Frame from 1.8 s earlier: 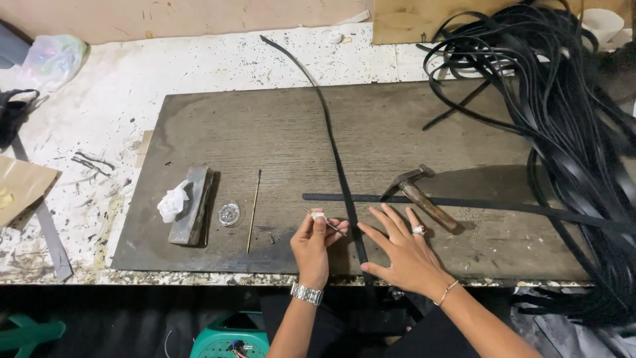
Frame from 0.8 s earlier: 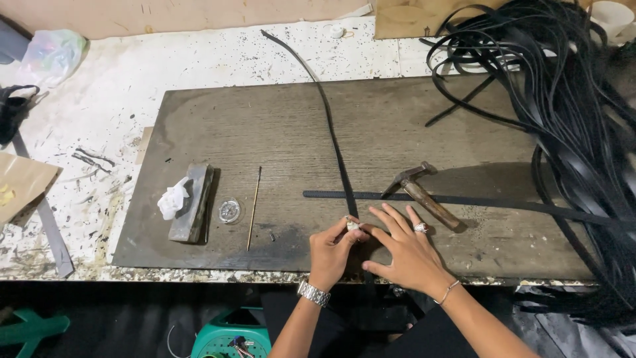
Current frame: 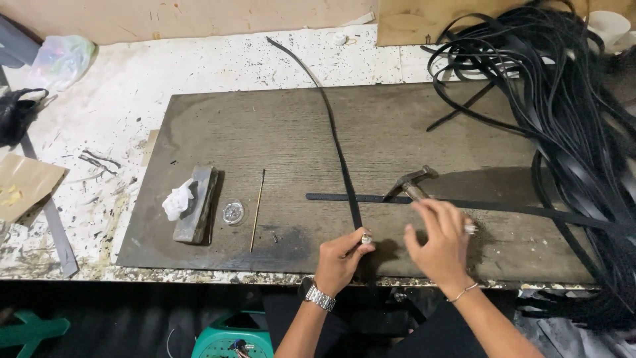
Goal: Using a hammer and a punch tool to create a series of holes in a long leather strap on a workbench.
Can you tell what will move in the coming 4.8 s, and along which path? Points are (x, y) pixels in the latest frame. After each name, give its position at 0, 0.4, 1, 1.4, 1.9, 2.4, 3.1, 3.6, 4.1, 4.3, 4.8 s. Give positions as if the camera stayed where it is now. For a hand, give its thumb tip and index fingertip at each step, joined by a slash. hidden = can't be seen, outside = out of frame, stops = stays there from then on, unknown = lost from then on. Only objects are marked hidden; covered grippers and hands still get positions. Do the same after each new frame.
metal punch with white wrapping: (366, 241) (366, 244) (368, 245) (366, 245) (328, 225) (320, 224) (321, 225) (322, 225) (322, 225) (323, 225) (334, 227)
wooden-handled hammer: (417, 194) (425, 194) (408, 243) (419, 212) (422, 203) stops
left hand: (375, 248)/(369, 229) (375, 249)/(372, 232) (371, 251)/(371, 230) (375, 250)/(371, 233) (325, 222)/(331, 216) (318, 216)/(325, 216) (321, 219)/(327, 216) (321, 219)/(327, 217) (323, 219)/(330, 217) (325, 220)/(331, 216) (335, 223)/(339, 220)
right hand: (405, 228)/(411, 209) (426, 209)/(439, 209) (412, 270)/(415, 267) (418, 228)/(429, 217) (364, 261)/(363, 234) (360, 266)/(359, 243) (365, 269)/(361, 263) (366, 266)/(364, 253) (374, 261)/(362, 235) (386, 254)/(364, 235) (376, 262)/(365, 236)

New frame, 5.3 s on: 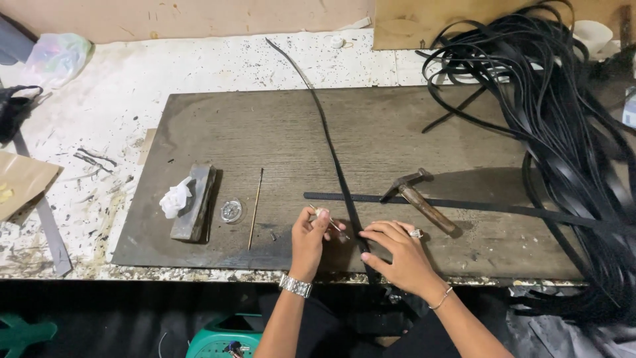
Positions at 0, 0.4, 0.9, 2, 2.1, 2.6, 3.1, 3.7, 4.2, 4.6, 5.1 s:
metal punch with white wrapping: (328, 219) (325, 223) (275, 232) (246, 240) (263, 231) (323, 225) stops
thin brass rod: (255, 209) (255, 209) (255, 209) (302, 213) (333, 231) (366, 279) (365, 277) stops
left hand: (329, 214)/(328, 221) (321, 215)/(322, 221) (261, 228)/(270, 227) (238, 236)/(246, 238) (257, 225)/(265, 229) (321, 218)/(328, 224) stops
right hand: (363, 256)/(359, 234) (361, 251)/(359, 237) (354, 232)/(352, 231) (286, 213)/(289, 214) (317, 223)/(315, 223) (359, 270)/(348, 258) (356, 269)/(347, 256) (356, 268)/(347, 254) (356, 269)/(348, 255) (353, 268)/(349, 261) (354, 266)/(349, 260)

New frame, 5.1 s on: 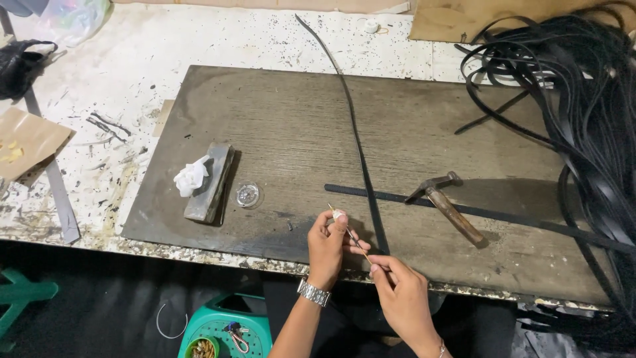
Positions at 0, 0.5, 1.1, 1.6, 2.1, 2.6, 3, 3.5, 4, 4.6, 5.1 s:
metal punch with white wrapping: (343, 222) (342, 222) (340, 221) (341, 221) (340, 223) (343, 226) (348, 243) (354, 258) stops
thin brass rod: (382, 275) (382, 275) (381, 274) (384, 273) (381, 271) (385, 275) (389, 287) (394, 299) stops
left hand: (345, 215)/(347, 219) (343, 216)/(345, 219) (342, 215)/(345, 218) (341, 216)/(345, 217) (342, 225)/(346, 218) (345, 228)/(348, 222) (351, 242)/(353, 238) (357, 257)/(359, 251) (360, 261)/(361, 253) (356, 260)/(356, 251) (355, 260)/(356, 254)
right hand: (373, 267)/(368, 260) (373, 267)/(367, 259) (371, 266)/(367, 258) (377, 268)/(371, 260) (375, 266)/(370, 256) (379, 270)/(374, 262) (382, 282)/(376, 274) (388, 297)/(380, 289) stops

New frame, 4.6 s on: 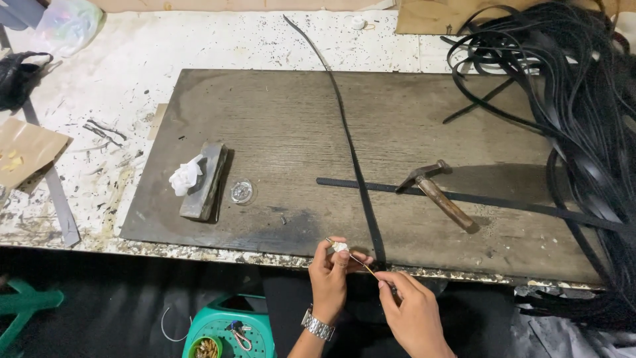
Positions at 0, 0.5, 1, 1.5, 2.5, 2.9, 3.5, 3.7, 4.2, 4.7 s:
metal punch with white wrapping: (344, 250) (343, 250) (345, 249) (345, 249) (346, 247) (342, 242) (340, 226) stops
thin brass rod: (386, 284) (385, 284) (388, 284) (388, 283) (394, 290) (402, 287) (419, 283) (418, 287) (421, 280) (418, 271)
left hand: (347, 250)/(348, 242) (346, 250)/(347, 244) (348, 249)/(348, 244) (350, 249)/(349, 244) (342, 246)/(349, 241) (341, 238)/(344, 235) (342, 222)/(344, 221) stops
right hand: (381, 285)/(374, 276) (380, 284)/(373, 275) (384, 283)/(377, 275) (383, 282)/(376, 273) (383, 284)/(376, 276) (390, 280)/(384, 273) (390, 264)/(385, 258) (389, 269)/(381, 267) (391, 263)/(385, 255) (396, 259)/(386, 255)

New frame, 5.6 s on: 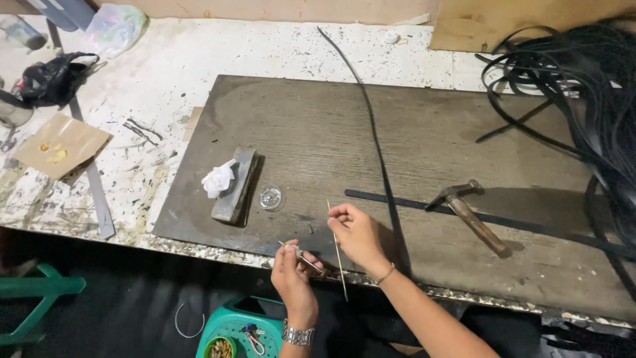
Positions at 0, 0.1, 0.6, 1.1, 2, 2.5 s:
metal punch with white wrapping: (300, 257) (291, 258) (305, 233) (317, 222) (317, 221) (330, 216)
thin brass rod: (337, 250) (321, 235) (281, 209) stops
left hand: (289, 248)/(297, 244) (281, 249)/(288, 244) (297, 224)/(304, 223) (315, 213)/(317, 218) (313, 212)/(318, 213) (336, 216)/(329, 212)
right hand: (331, 220)/(328, 219) (316, 205)/(313, 204) (325, 218)/(318, 219) (342, 230)/(332, 228) (340, 228)/(338, 215) (425, 241)/(424, 231)

